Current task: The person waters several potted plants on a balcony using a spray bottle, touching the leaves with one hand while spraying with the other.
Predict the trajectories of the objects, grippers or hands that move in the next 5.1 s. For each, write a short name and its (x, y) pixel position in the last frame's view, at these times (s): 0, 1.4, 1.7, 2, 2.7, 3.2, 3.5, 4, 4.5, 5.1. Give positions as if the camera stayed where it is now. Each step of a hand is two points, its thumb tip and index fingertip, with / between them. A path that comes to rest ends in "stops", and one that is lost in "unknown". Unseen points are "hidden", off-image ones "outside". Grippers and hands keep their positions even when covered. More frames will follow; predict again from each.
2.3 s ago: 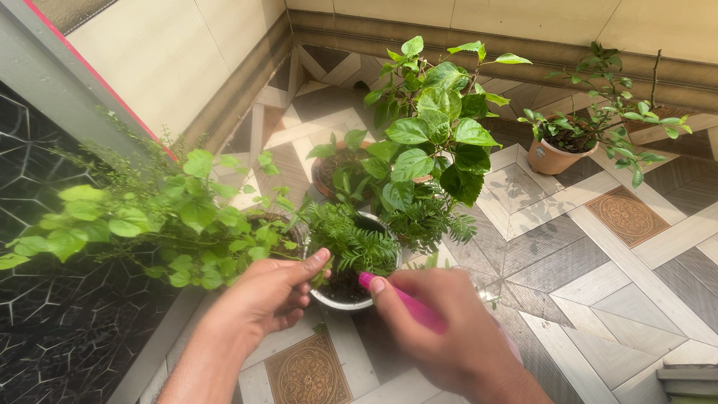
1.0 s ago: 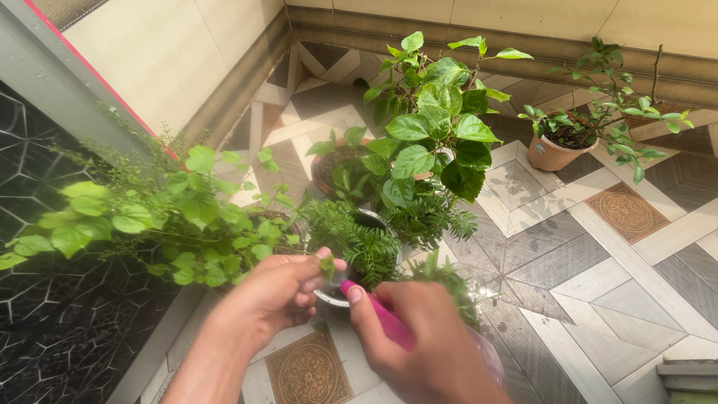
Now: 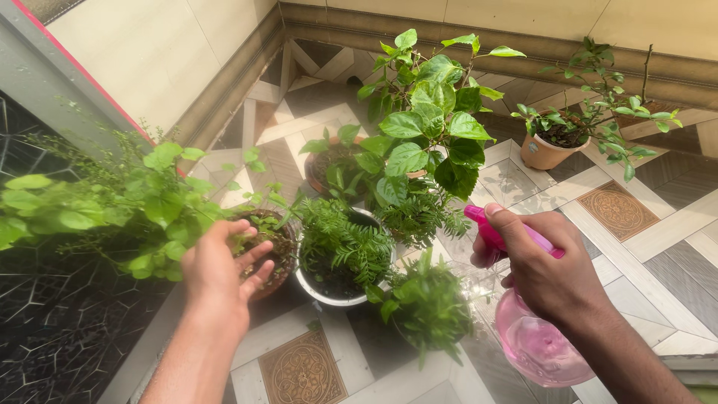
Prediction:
pink spray bottle: (530, 303) (570, 295) (574, 286) (578, 275) (564, 280) (561, 282) (557, 286) (554, 286) (552, 291) (551, 295)
left hand: (235, 228)/(243, 228) (183, 198)/(210, 207) (138, 216)/(192, 226) (217, 211)/(237, 203) (240, 209)/(245, 215) (248, 213)/(250, 218) (256, 216)/(257, 219) (330, 260)/(324, 280) (350, 274)/(332, 297) (335, 255)/(325, 280)
right hand: (490, 202)/(482, 257) (539, 210)/(520, 240) (551, 204)/(530, 234) (568, 200)/(542, 224) (539, 205)/(520, 236) (532, 210)/(512, 237) (525, 211)/(506, 244) (519, 214)/(505, 249) (522, 220)/(505, 244) (517, 222)/(511, 245)

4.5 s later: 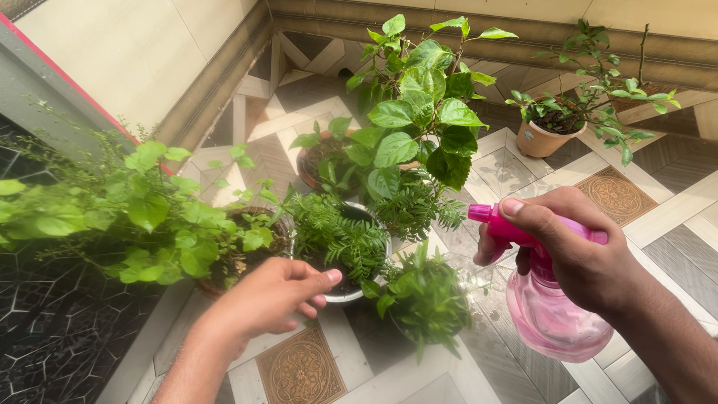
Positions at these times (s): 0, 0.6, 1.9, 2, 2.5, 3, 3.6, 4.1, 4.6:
pink spray bottle: (546, 283) (545, 287) (554, 283) (552, 283) (555, 285) (564, 284) (553, 282) (514, 274) (541, 260)
left hand: (340, 272)/(323, 297) (324, 253)/(316, 279) (157, 243)/(168, 232) (159, 245)/(164, 232) (170, 228)/(166, 233) (174, 227)/(173, 231) (181, 242)/(176, 239) (209, 230)/(198, 212) (198, 225)/(190, 213)
right hand: (514, 210)/(497, 236) (509, 213)/(504, 237) (516, 202)/(495, 240) (514, 203)/(496, 240) (519, 206)/(496, 243) (525, 203)/(505, 236) (539, 200)/(513, 222) (478, 204)/(472, 208) (503, 190)/(491, 201)

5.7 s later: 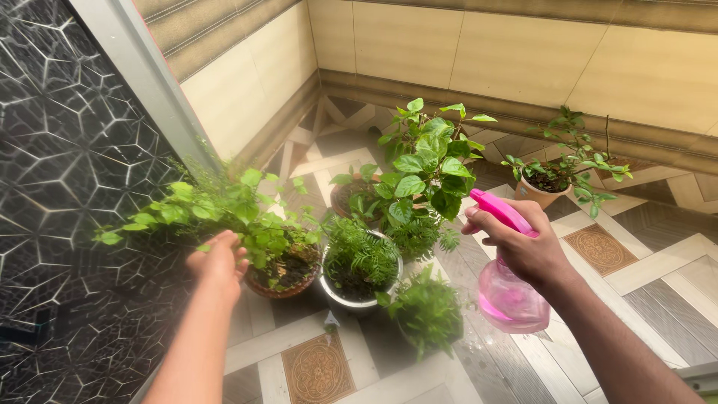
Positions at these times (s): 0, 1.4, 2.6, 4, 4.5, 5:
pink spray bottle: (509, 267) (542, 273) (551, 284) (536, 283) (566, 275) (558, 276)
left hand: (234, 236)/(233, 235) (238, 231)/(237, 237) (231, 243)/(220, 238) (259, 229)/(253, 236) (262, 231)/(253, 235) (245, 219)/(249, 233)
right hand: (472, 213)/(467, 220) (492, 208)/(488, 224) (496, 202)/(496, 242) (488, 214)/(477, 238) (522, 186)/(509, 227) (508, 192)/(501, 230)

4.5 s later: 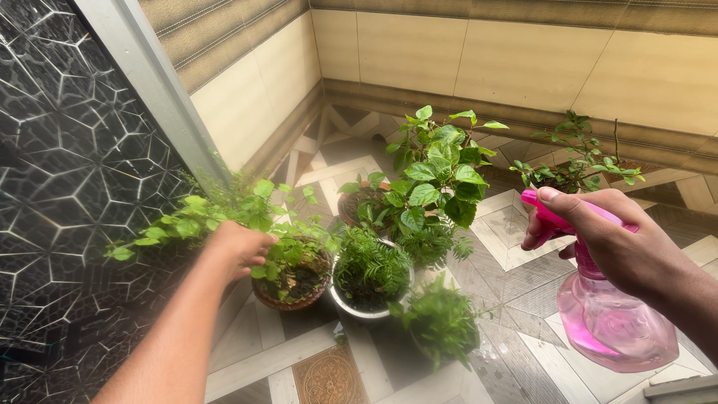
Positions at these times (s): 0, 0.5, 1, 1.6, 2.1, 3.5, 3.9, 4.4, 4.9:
pink spray bottle: (600, 285) (593, 286) (591, 290) (587, 294) stops
left hand: (274, 242)/(265, 246) (257, 230)/(260, 244) (271, 247)/(258, 249) (253, 237)/(260, 246) (264, 234)/(264, 249) (259, 233)/(248, 242) (248, 236)/(244, 235) (259, 231)/(258, 224) (243, 229)/(252, 227)
right hand: (549, 193)/(535, 235) (535, 199)/(527, 239) (529, 201)/(520, 238) (519, 209)/(521, 248) (515, 212)/(517, 250) (513, 216)/(518, 255) (513, 215)/(518, 253) (510, 214)/(515, 255) (504, 212)/(518, 257)

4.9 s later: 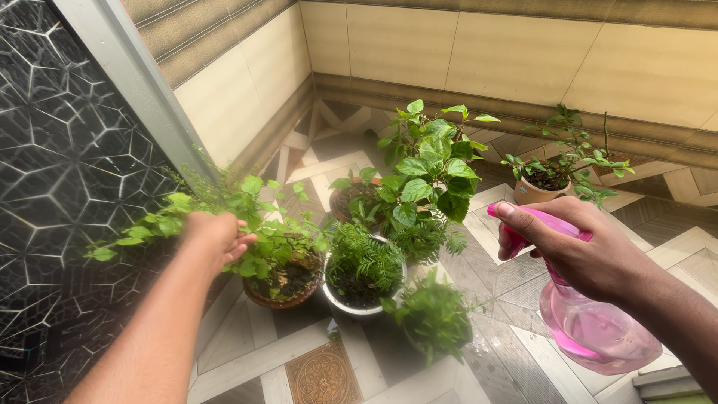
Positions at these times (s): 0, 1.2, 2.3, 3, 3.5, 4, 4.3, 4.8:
pink spray bottle: (577, 292) (566, 300) (544, 301) (507, 396) (482, 394) (456, 393) (539, 291) (594, 261)
left hand: (232, 227)/(241, 225) (237, 242)/(228, 245) (263, 271)/(247, 260) (261, 273)/(250, 266) (264, 274)/(256, 279) (264, 271)/(257, 279) (265, 271)/(258, 277) (256, 260)/(253, 268)
right hand: (496, 207)/(509, 252) (512, 200)/(493, 252) (504, 230)/(493, 253) (452, 371)/(429, 386) outside (391, 370)/(384, 363) (529, 203)/(501, 216) (620, 147)/(546, 177)

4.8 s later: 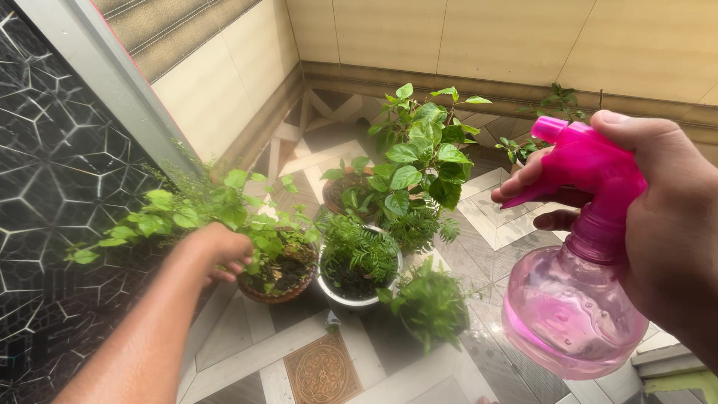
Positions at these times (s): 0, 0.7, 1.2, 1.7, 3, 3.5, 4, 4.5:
pink spray bottle: (589, 241) (573, 256) (563, 265) (559, 267) (592, 268) (594, 266) (590, 268) (587, 277)
left hand: (248, 255)/(246, 262) (241, 244)/(235, 251) (233, 253)/(232, 259) (244, 248)/(229, 257) (236, 246)/(228, 254) (244, 243)/(235, 249) (254, 244)/(235, 258) (253, 253)/(242, 262)
right hand: (615, 119)/(538, 156) (576, 145)/(508, 188) (558, 152)/(505, 181) (556, 159)/(499, 180) (552, 171)/(530, 210) (540, 169)/(522, 214) (526, 176)/(513, 221) (529, 183)/(509, 228)

